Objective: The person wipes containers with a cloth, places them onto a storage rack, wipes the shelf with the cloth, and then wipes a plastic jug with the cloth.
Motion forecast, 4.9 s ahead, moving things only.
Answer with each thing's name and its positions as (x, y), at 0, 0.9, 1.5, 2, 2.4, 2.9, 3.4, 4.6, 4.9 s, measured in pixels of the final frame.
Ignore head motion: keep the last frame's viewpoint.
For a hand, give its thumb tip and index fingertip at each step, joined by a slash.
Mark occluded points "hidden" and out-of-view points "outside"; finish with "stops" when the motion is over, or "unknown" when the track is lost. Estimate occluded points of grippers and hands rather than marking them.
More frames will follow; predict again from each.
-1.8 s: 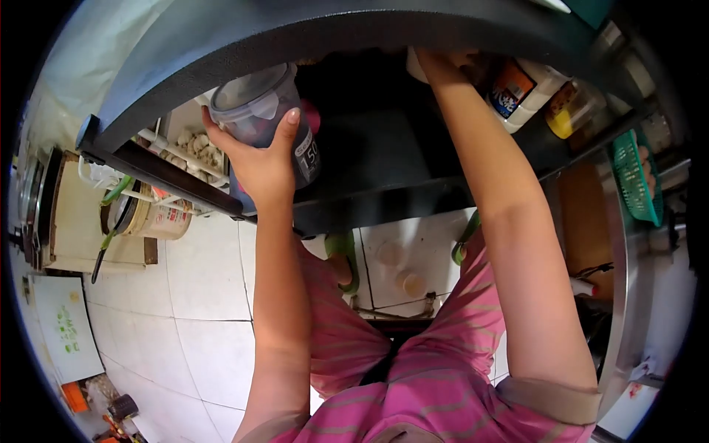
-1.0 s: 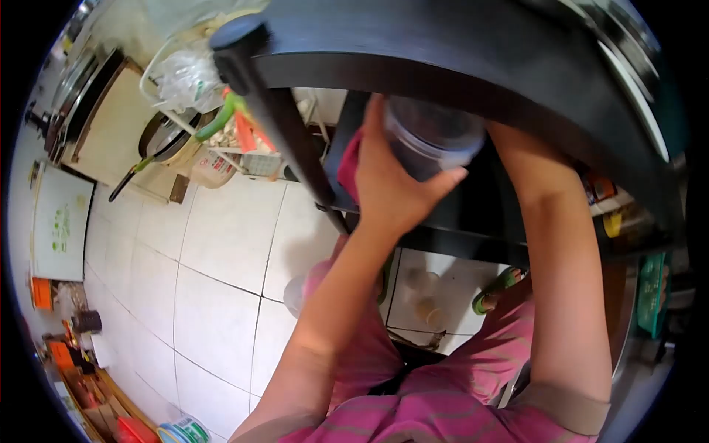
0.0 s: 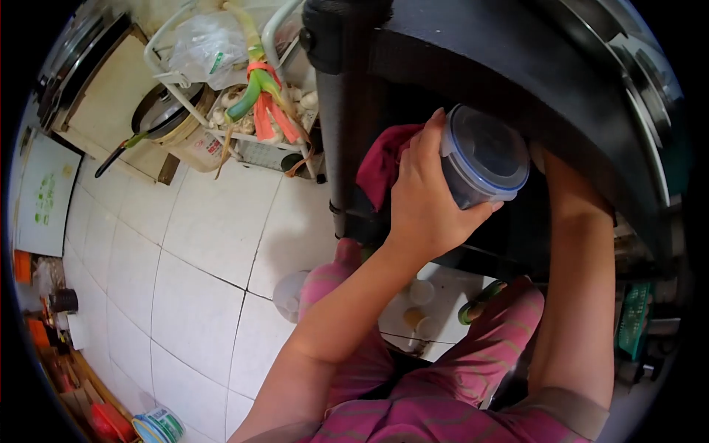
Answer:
clear container with blue-rimmed lid: (479, 162) (502, 174) (475, 161) (471, 159) (470, 159) (476, 158) (479, 163) stops
left hand: (489, 204)/(432, 112) (501, 209)/(449, 121) (488, 193)/(422, 109) (486, 190)/(422, 106) (488, 188)/(424, 106) (492, 191)/(432, 108) (501, 185)/(443, 111) (499, 193)/(442, 108) (496, 196)/(432, 110)
right hand: (558, 152)/(570, 141) (576, 154)/(588, 142) (565, 100)/(575, 91) (574, 108)/(584, 99) (564, 103)/(575, 94) unknown

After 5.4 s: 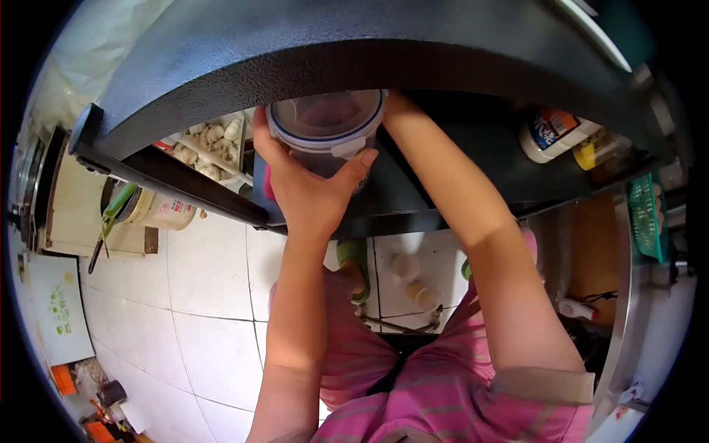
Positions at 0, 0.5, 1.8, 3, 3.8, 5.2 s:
clear container with blue-rimmed lid: (328, 131) (466, 145) (503, 219) (375, 131) stops
pink cloth: (268, 183) (268, 183) (483, 220) (403, 218) (419, 218) (490, 135)
left hand: (373, 155)/(262, 104) (475, 170)/(400, 88) (507, 149)/(494, 130) (377, 198)/(379, 183) (396, 191)/(398, 179) (466, 222)/(465, 200)
right hand: (330, 70)/(332, 57) (480, 164)/(470, 124) (459, 262)/(510, 191) (445, 77)/(456, 61) (479, 138)/(475, 136) (460, 137)/(475, 112)

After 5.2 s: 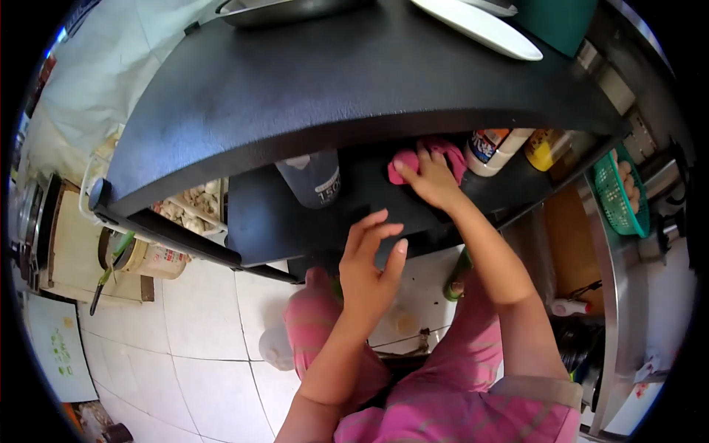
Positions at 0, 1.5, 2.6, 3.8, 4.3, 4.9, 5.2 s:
clear container with blue-rimmed lid: (312, 178) (215, 273) (372, 150) (431, 112) stops
pink cloth: (428, 162) (323, 180) (452, 186) (504, 191) (511, 191) (502, 189) (471, 189)
labelled jar of white powder: (494, 150) (494, 150) (494, 150) (502, 128) (403, 134) (389, 122) (379, 110)
left hand: (396, 244)/(393, 226) (272, 294)/(218, 257) (404, 175)/(347, 142) (520, 148)/(481, 101) (430, 138)/(361, 101) (392, 109)/(373, 87) (429, 292)/(438, 285)
right hand: (401, 169)/(416, 142) (305, 143)/(302, 130) (444, 212)/(445, 208) (511, 203)/(521, 201) (512, 199)/(529, 193) (503, 192)/(517, 177) (477, 197)/(484, 183)

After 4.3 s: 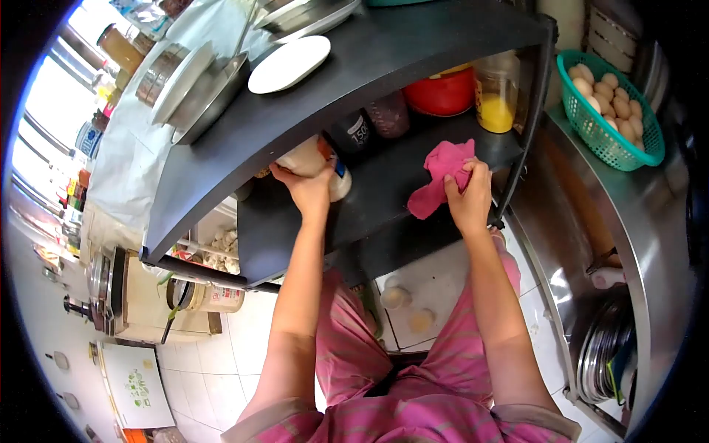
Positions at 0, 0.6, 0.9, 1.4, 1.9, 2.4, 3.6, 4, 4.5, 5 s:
pink cloth: (443, 173) (440, 173) (399, 186) (393, 193) (390, 241) (398, 285) (314, 296) (360, 322) (322, 295) (347, 337)
labelled jar of white powder: (317, 164) (318, 154) (306, 150) stops
clear jar of beige seeds: (394, 297) (394, 297) (396, 297) (398, 298) (360, 286) (333, 299) (288, 280) (280, 290) (270, 286) (275, 307)
left hand: (333, 159)/(271, 156) (308, 146)/(291, 135) (393, 289)/(398, 281) (395, 308)/(394, 286) (340, 295)/(322, 275) (285, 316)/(271, 279) (291, 304)/(277, 268) (257, 312)/(260, 258) (276, 317)/(260, 274) (289, 327)/(257, 290)
right hand: (449, 179)/(465, 166) (442, 176)/(454, 154) (408, 191)/(411, 175) (401, 195)/(404, 181) (404, 257)/(402, 238) (389, 270)/(379, 260) (315, 319)/(322, 291) (352, 291)/(328, 291) (314, 325)/(317, 290) (340, 302)/(333, 314)

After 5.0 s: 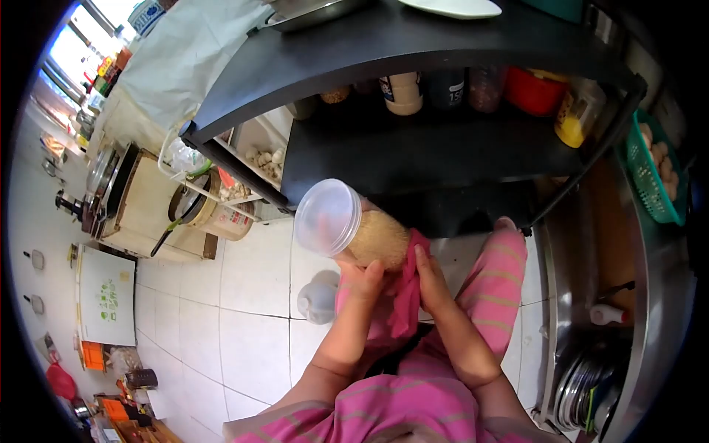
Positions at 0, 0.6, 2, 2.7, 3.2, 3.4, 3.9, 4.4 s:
pink cloth: (408, 286) (426, 216) (517, 248) (510, 246) (465, 251) (457, 258) (477, 228) (450, 250)
clear jar of beige seeds: (352, 230) (389, 233) (367, 101) stops
clear jar of orange-yellow grains: (439, 296) (439, 296) (439, 296) (447, 265) (419, 240) (413, 227) (436, 242) (401, 230)
left hand: (372, 255)/(326, 207) (386, 268)/(390, 212) (464, 246)/(465, 238) (434, 267)/(427, 244) (398, 239)/(376, 196) (391, 254)/(367, 186) (442, 259)/(431, 211) (415, 257)/(404, 207)
right hand: (415, 245)/(396, 258) (400, 231)/(404, 213) (542, 236)/(526, 236) (534, 237)/(522, 230) (472, 241)/(461, 231) (456, 243)/(442, 234) (450, 265)/(462, 236) (443, 242)/(447, 223)

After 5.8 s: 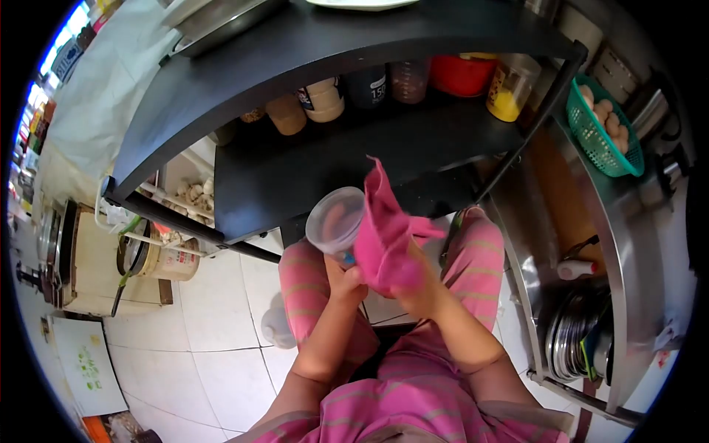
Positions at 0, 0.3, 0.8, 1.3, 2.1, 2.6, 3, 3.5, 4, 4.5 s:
pink cloth: (387, 235) (401, 267) (420, 248) (429, 288) (435, 221) (401, 286) (412, 279) (400, 285) (445, 242) (382, 254)
clear jar of orange-yellow grains: (343, 230) (343, 248) (358, 214) (404, 251) (390, 258) (355, 246) (244, 148) (257, 129) stops
left hand: (365, 261)/(339, 210) (328, 291)/(331, 200) (373, 248)/(353, 193) (405, 286)/(385, 216) (411, 292)/(375, 240) (388, 275)/(344, 231) (267, 140)/(208, 145) (261, 132)/(232, 119) (430, 299)/(430, 270) (375, 244)/(386, 236)
right hand: (386, 274)/(378, 224) (410, 239)/(374, 238) (403, 271)/(406, 238) (421, 228)/(396, 227) (434, 231)/(415, 218) (415, 255)/(392, 257) (425, 259)/(400, 276) (416, 267)/(394, 280) (449, 241)/(442, 229) (408, 283)/(418, 243)

